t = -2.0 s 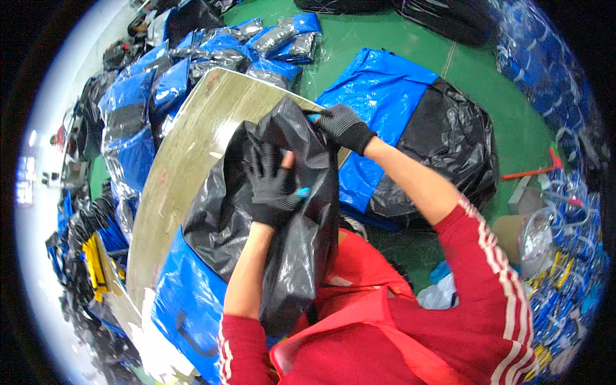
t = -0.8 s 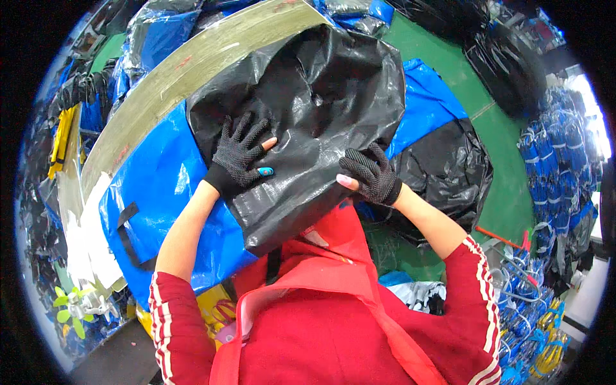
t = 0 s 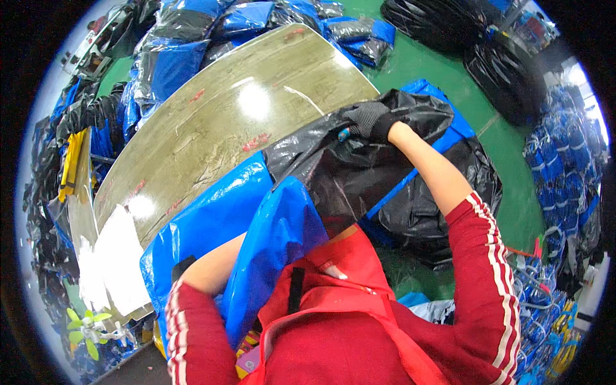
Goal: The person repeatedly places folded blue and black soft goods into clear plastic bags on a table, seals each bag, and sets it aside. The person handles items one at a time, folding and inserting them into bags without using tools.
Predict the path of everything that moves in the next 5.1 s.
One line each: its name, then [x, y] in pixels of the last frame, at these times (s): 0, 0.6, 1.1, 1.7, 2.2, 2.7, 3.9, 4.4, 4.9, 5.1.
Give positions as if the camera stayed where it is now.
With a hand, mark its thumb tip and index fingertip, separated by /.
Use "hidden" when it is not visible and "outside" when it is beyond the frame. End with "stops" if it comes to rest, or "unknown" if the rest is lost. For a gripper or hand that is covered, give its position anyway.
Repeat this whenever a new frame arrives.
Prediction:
blue and black tarp bag: [289, 197] [266, 214] [278, 195] [285, 195] [288, 199] [295, 194] [252, 224] [237, 228] [293, 202] [316, 191]
left hand: [295, 212]/[302, 192] [187, 312]/[190, 303] [169, 276]/[168, 274] [268, 202]/[243, 172] [290, 183]/[274, 152] [354, 182]/[324, 137] [186, 286]/[169, 288] [168, 274]/[168, 253] [321, 146]/[305, 131] [303, 146]/[294, 121]
right hand: [341, 133]/[341, 117] [353, 118]/[358, 107] [346, 118]/[361, 105] [321, 163]/[308, 131] [319, 162]/[308, 134] [431, 113]/[427, 107] [243, 226]/[230, 194] [253, 246]/[243, 229] [302, 261]/[287, 246] [361, 235]/[353, 226]

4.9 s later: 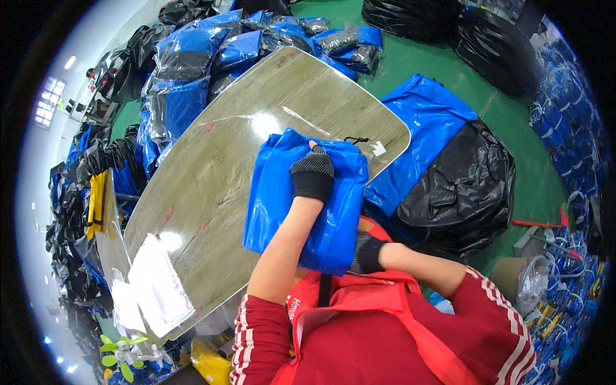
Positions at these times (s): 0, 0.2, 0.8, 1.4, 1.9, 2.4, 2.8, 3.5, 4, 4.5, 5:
blue and black tarp bag: [308, 207] [327, 193] [334, 204] [273, 193] [285, 187] [334, 164] [316, 205] [290, 254] [292, 270] [286, 272] [292, 276]
clear plastic bag: hidden hidden hidden hidden [159, 281] [233, 227] [234, 226] [227, 236] [230, 222] [237, 217] [256, 222]
left hand: [326, 153]/[311, 143] [310, 156]/[298, 135] [301, 179]/[295, 160] [245, 233]/[242, 227] [169, 269]/[169, 270] [257, 237]/[247, 235] [245, 232]/[240, 233] [236, 241]/[232, 238] [254, 263]/[246, 254] [222, 266]/[218, 262] [247, 265]/[246, 254]
right hand: [323, 259]/[308, 247] [375, 227]/[367, 220] [371, 188]/[356, 175] [298, 173]/[297, 161] [310, 172]/[308, 165] [372, 147]/[361, 133] [335, 178]/[329, 168] [306, 228]/[305, 206] [274, 191]/[278, 192] [287, 204]/[297, 200] [331, 227]/[333, 222]

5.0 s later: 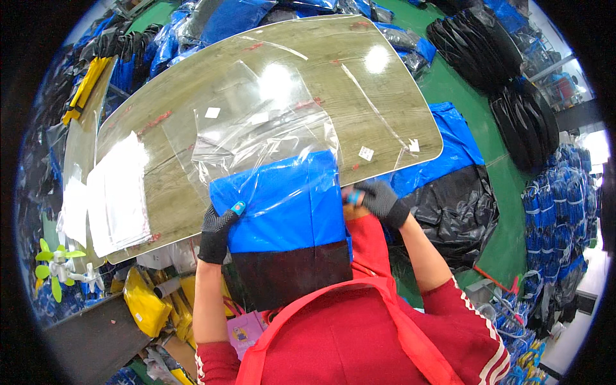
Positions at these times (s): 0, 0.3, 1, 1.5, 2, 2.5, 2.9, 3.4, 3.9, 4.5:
blue and black tarp bag: [284, 231] [295, 230] [324, 225] [320, 229] [323, 228] [320, 231] [305, 188] [326, 158] [351, 69] [335, 83]
clear plastic bag: [268, 159] [280, 167] [312, 166] [309, 176] [314, 179] [309, 197] [299, 162] [327, 152] [321, 44] [307, 73]
left hand: [241, 202]/[238, 190] [266, 240]/[250, 216] [267, 236]/[263, 229] [281, 221]/[269, 201] [277, 236]/[271, 215] [284, 249]/[280, 230] [280, 251]/[278, 235] [286, 170]/[273, 125] [286, 107]/[264, 96] [319, 167]/[301, 152]
right hand: [345, 195]/[343, 192] [332, 230]/[329, 194] [362, 209]/[359, 198] [361, 231]/[354, 212] [362, 224]/[352, 197] [363, 206]/[350, 191] [386, 232]/[369, 199] [356, 190]/[372, 148] [445, 125]/[440, 103] [373, 112]/[392, 81]

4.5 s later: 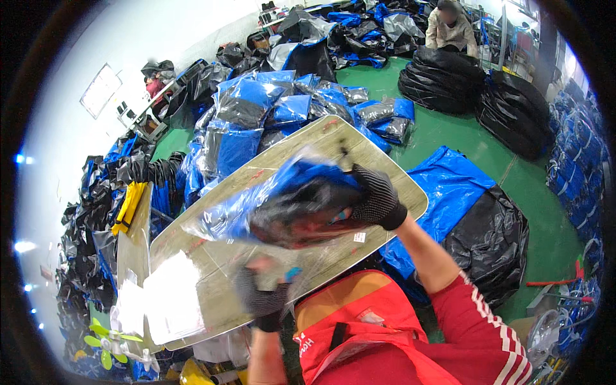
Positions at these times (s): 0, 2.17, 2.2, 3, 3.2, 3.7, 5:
blue and black tarp bag: [294, 202] [326, 291] [326, 291] [322, 291] [323, 291] [323, 287] [273, 92]
blue and black tarp bag with straps: [462, 212] [462, 212] [462, 212] [462, 212] [462, 212] [462, 212] [456, 226]
clear plastic bag: [274, 202] [320, 276] [321, 275] [316, 279] [317, 277] [318, 274] [273, 92]
left hand: [303, 260]/[289, 253] [258, 235]/[266, 233] [258, 236]/[265, 232] [254, 236]/[261, 234] [256, 241]/[261, 239] [241, 248]/[251, 242] [202, 158]/[209, 145]
right hand: [324, 211]/[334, 181] [269, 232]/[266, 231] [269, 231]/[266, 230] [268, 230]/[266, 226] [268, 231]/[269, 223] [333, 195]/[333, 196] [431, 225]/[427, 226]

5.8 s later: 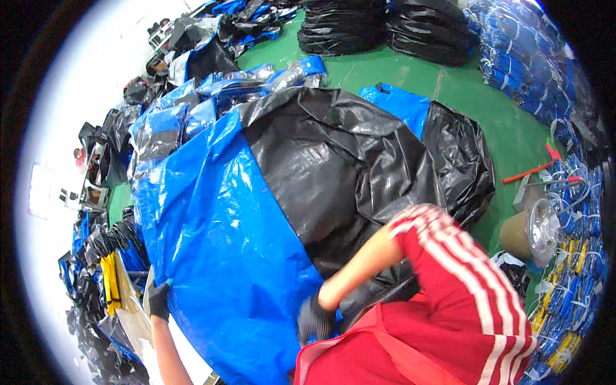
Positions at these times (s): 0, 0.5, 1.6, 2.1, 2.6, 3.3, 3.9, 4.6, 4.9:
blue and black tarp bag with straps: [274, 217] [243, 232] [200, 253] [210, 264] [230, 283] [253, 254] [270, 250] [246, 229] [226, 253]
left hand: [168, 284]/[165, 271] [174, 321]/[173, 322] [271, 232]/[250, 213] [256, 247]/[238, 231] [272, 282]/[252, 269] [278, 278]/[258, 259] [303, 238]/[290, 210] [297, 252]/[294, 235] [271, 304]/[266, 287]
right hand: [271, 307]/[264, 296] [299, 100]/[306, 84] [171, 159]/[150, 155] [313, 229]/[277, 210] [351, 237]/[338, 237] [309, 203]/[288, 173] [330, 217]/[314, 195] [270, 189]/[273, 186] [266, 186]/[269, 178]

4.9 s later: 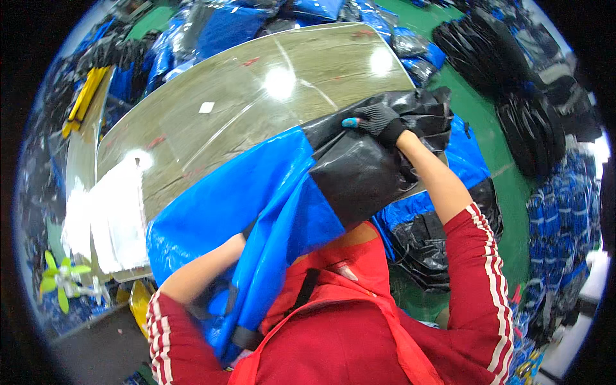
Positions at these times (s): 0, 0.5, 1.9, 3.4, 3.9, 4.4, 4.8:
blue and black tarp bag with straps: [298, 193] [290, 188] [310, 181] [274, 208] [284, 203] [315, 175] [323, 168]
left hand: [272, 258]/[279, 236] [171, 288]/[172, 280] [284, 174]/[276, 142] [369, 200]/[369, 175] [359, 202]/[360, 182] [389, 193]/[392, 150] [380, 161]/[370, 121]
right hand: [346, 124]/[351, 117] [353, 102]/[366, 106] [342, 164]/[329, 138] [307, 170]/[302, 130] [389, 144]/[397, 117] [422, 144]/[454, 129] [404, 132]/[409, 117]

